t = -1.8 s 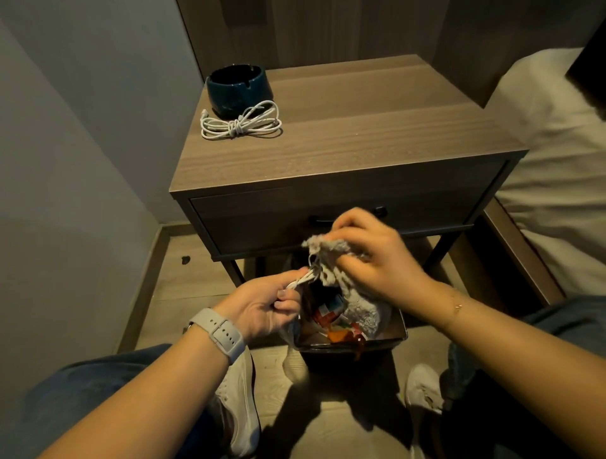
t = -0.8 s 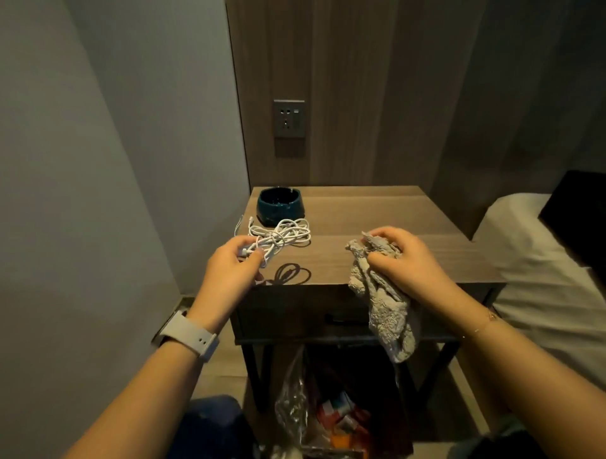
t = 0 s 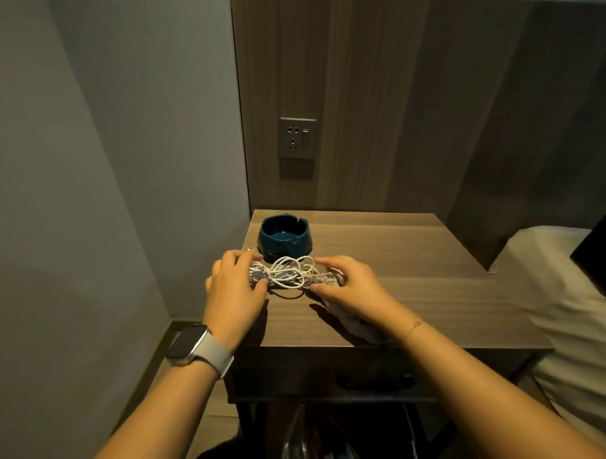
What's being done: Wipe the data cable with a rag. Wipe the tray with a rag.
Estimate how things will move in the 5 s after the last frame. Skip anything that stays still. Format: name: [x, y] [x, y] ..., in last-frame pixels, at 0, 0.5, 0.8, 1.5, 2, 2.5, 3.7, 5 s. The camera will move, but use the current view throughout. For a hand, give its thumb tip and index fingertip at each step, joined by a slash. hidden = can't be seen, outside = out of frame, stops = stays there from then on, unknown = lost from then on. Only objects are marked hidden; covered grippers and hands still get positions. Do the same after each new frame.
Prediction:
coiled white data cable: [273, 275] [265, 285] stops
light grey rag: [348, 310] [327, 288] [327, 288] [327, 288] [327, 288] [327, 288] [496, 338] [405, 416]
black rectangular tray: hidden outside outside outside outside [525, 282] [418, 284] [438, 306]
left hand: [266, 274]/[261, 252] [437, 317]/[452, 305] outside outside outside [424, 290]/[429, 296] [352, 283]/[358, 293] [399, 417]/[394, 391]
right hand: [312, 284]/[312, 258] [512, 342]/[503, 312] outside outside outside [568, 419]/[560, 393] [519, 336]/[511, 314] [446, 367]/[425, 372]

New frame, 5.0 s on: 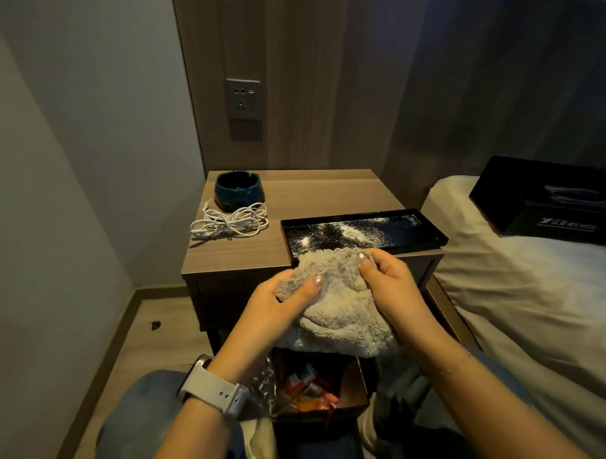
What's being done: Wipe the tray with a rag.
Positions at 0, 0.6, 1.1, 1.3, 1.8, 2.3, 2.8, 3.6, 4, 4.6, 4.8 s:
light grey rag: [336, 303] [349, 282] [409, 229] [395, 231] [357, 213] [330, 192] [315, 197] [318, 193] [315, 219] [355, 189] [345, 198]
black rectangular tray: [362, 235] [362, 235] [349, 238] [341, 243] [331, 251] [324, 254] [321, 259] [324, 261] [323, 257] [332, 247] [336, 248]
left hand: [320, 279]/[321, 272] [300, 244]/[298, 249] [299, 213]/[297, 215] [294, 219]/[291, 222] [300, 237]/[296, 240] [304, 221]/[301, 222] [301, 216]/[301, 220] [303, 214]/[301, 216] [303, 213]/[300, 218] [295, 224]/[285, 207] [291, 222]/[277, 203]
right hand: [357, 256]/[343, 261] [362, 268]/[370, 245] [403, 231]/[418, 234] [396, 233]/[403, 230] [362, 214]/[355, 208] [339, 195]/[341, 196] [325, 201]/[328, 200] [322, 198]/[327, 197] [318, 218]/[322, 221] [354, 185]/[353, 185] [351, 194]/[350, 197]

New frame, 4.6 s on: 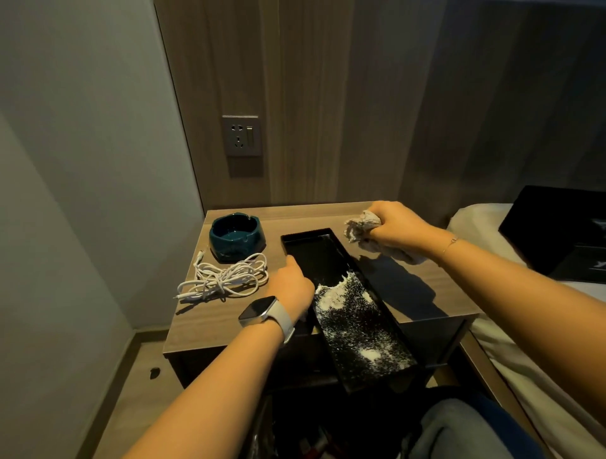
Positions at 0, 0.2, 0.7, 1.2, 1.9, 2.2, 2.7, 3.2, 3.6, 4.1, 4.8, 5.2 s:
light grey rag: [367, 232] [357, 240] [291, 242] [308, 241] [309, 236] [323, 266] [307, 245] [311, 270] [326, 260] [304, 261] [306, 239] [325, 304]
black rectangular tray: [343, 303] [348, 305] [354, 310] [351, 310] [357, 314] [355, 314] [349, 315] [347, 317] [349, 314] [345, 316] stops
left hand: [299, 277]/[288, 255] [294, 276]/[279, 251] [281, 263]/[272, 239] [284, 261]/[272, 239] [292, 260]/[284, 237] [292, 257]/[284, 236] [293, 264]/[289, 260] [290, 259]/[288, 255] stops
right hand: [366, 233]/[365, 233] [363, 241]/[362, 245] [297, 242]/[297, 238] [315, 243]/[314, 238] [319, 240]/[321, 240] [332, 271]/[328, 273] [316, 249]/[311, 244] [325, 275]/[320, 278] [340, 263]/[334, 267] [316, 266]/[316, 269] [314, 241]/[319, 245] [336, 315]/[337, 314]

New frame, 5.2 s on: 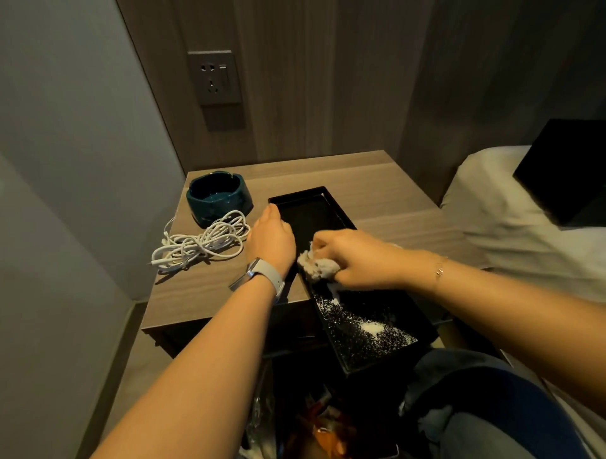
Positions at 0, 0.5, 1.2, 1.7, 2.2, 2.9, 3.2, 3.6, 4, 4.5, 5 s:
light grey rag: [319, 267] [300, 190] [313, 255] [348, 223] [429, 207] [414, 229] [399, 221] [394, 206] [353, 238] [266, 243] [312, 222]
black rectangular tray: [341, 279] [343, 276] [343, 276] [353, 269] [375, 260] [390, 283] [379, 284] [371, 270] [359, 259] [361, 253] [350, 254]
left hand: [279, 220]/[274, 215] [277, 219]/[278, 218] [278, 222]/[274, 214] [283, 223]/[282, 203] [310, 221]/[291, 213] [310, 298]/[295, 288] [309, 298]/[292, 293] [314, 292]/[303, 290] [275, 251]/[274, 255] [254, 257]/[252, 249] [258, 258]/[251, 253]
right hand: [332, 278]/[333, 277] [306, 195]/[308, 199] [325, 258]/[328, 260] [361, 232]/[351, 238] [435, 226]/[426, 225] [421, 249]/[409, 251] [410, 245]/[392, 243] [403, 224]/[381, 216] [364, 251]/[358, 254] [265, 248]/[268, 242] [310, 233]/[320, 222]

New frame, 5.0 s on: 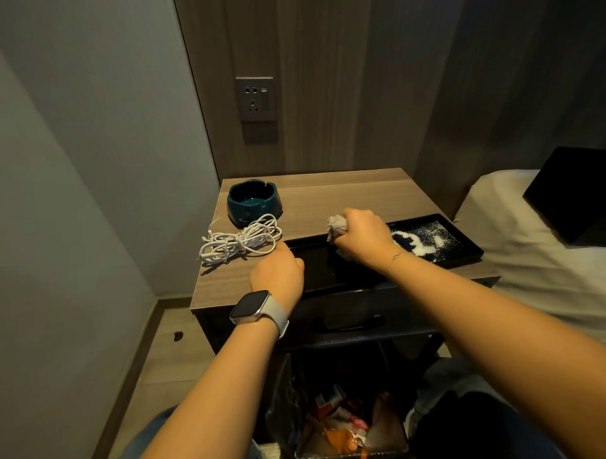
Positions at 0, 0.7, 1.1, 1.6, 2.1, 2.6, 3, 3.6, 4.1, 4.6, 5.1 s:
light grey rag: [338, 227] [305, 233] [389, 217] [290, 231] [397, 213] [309, 252] [304, 254] [326, 226] [289, 231] [389, 219] [389, 233]
black rectangular tray: [371, 257] [377, 252] [373, 254] [376, 248] [369, 255] [374, 250] [374, 249] [369, 244] [374, 246] [356, 257] [354, 271]
left hand: [290, 256]/[282, 252] [290, 257]/[284, 255] [289, 256]/[283, 254] [285, 253]/[280, 254] [287, 253]/[282, 256] [285, 251]/[280, 251] [282, 250]/[278, 250] [285, 253]/[275, 238] [283, 254]/[276, 235] [291, 271]/[274, 243] [312, 238]/[303, 237]
right hand: [335, 237]/[344, 228] [312, 244]/[316, 234] [389, 223]/[397, 218] [290, 241]/[294, 235] [397, 219]/[405, 212] [305, 260]/[312, 257] [299, 254]/[309, 262] [335, 231]/[335, 222] [294, 240]/[293, 232] [395, 224]/[391, 215] [389, 228]/[391, 225]

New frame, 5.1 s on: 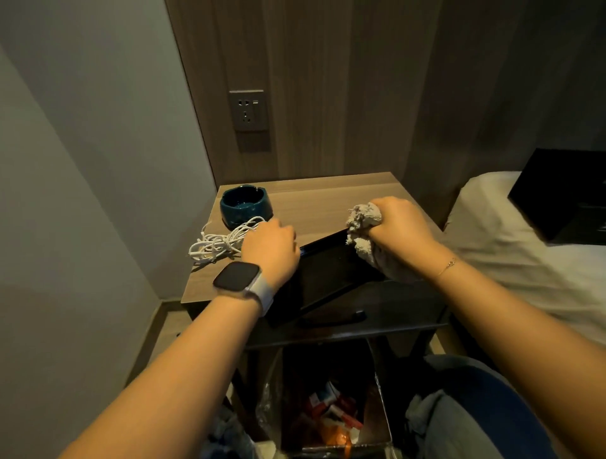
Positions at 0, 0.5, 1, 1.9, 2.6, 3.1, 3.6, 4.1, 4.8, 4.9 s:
light grey rag: [365, 232] [358, 240] [343, 243] [399, 252] [367, 242] [356, 250] [357, 228] [379, 211] [402, 206] [402, 206]
black rectangular tray: [333, 268] [333, 267] [335, 270] [333, 285] [341, 289] [342, 288] [346, 286] [345, 284] [386, 284] [398, 277]
left hand: [293, 237]/[287, 236] [320, 240]/[318, 242] [320, 240]/[320, 241] [303, 259]/[300, 259] [320, 237]/[318, 239] [315, 239]/[316, 237] [312, 238]/[315, 238] [307, 237]/[303, 240] [315, 260]/[318, 274] [326, 261]/[328, 277]
right hand: [365, 227]/[366, 224] [354, 231]/[358, 225] [343, 244]/[349, 240] [397, 241]/[404, 245] [370, 227]/[374, 225] [363, 237]/[368, 234] [366, 222]/[370, 219] [356, 200]/[367, 188] [377, 243]/[382, 230] [380, 232]/[380, 218]

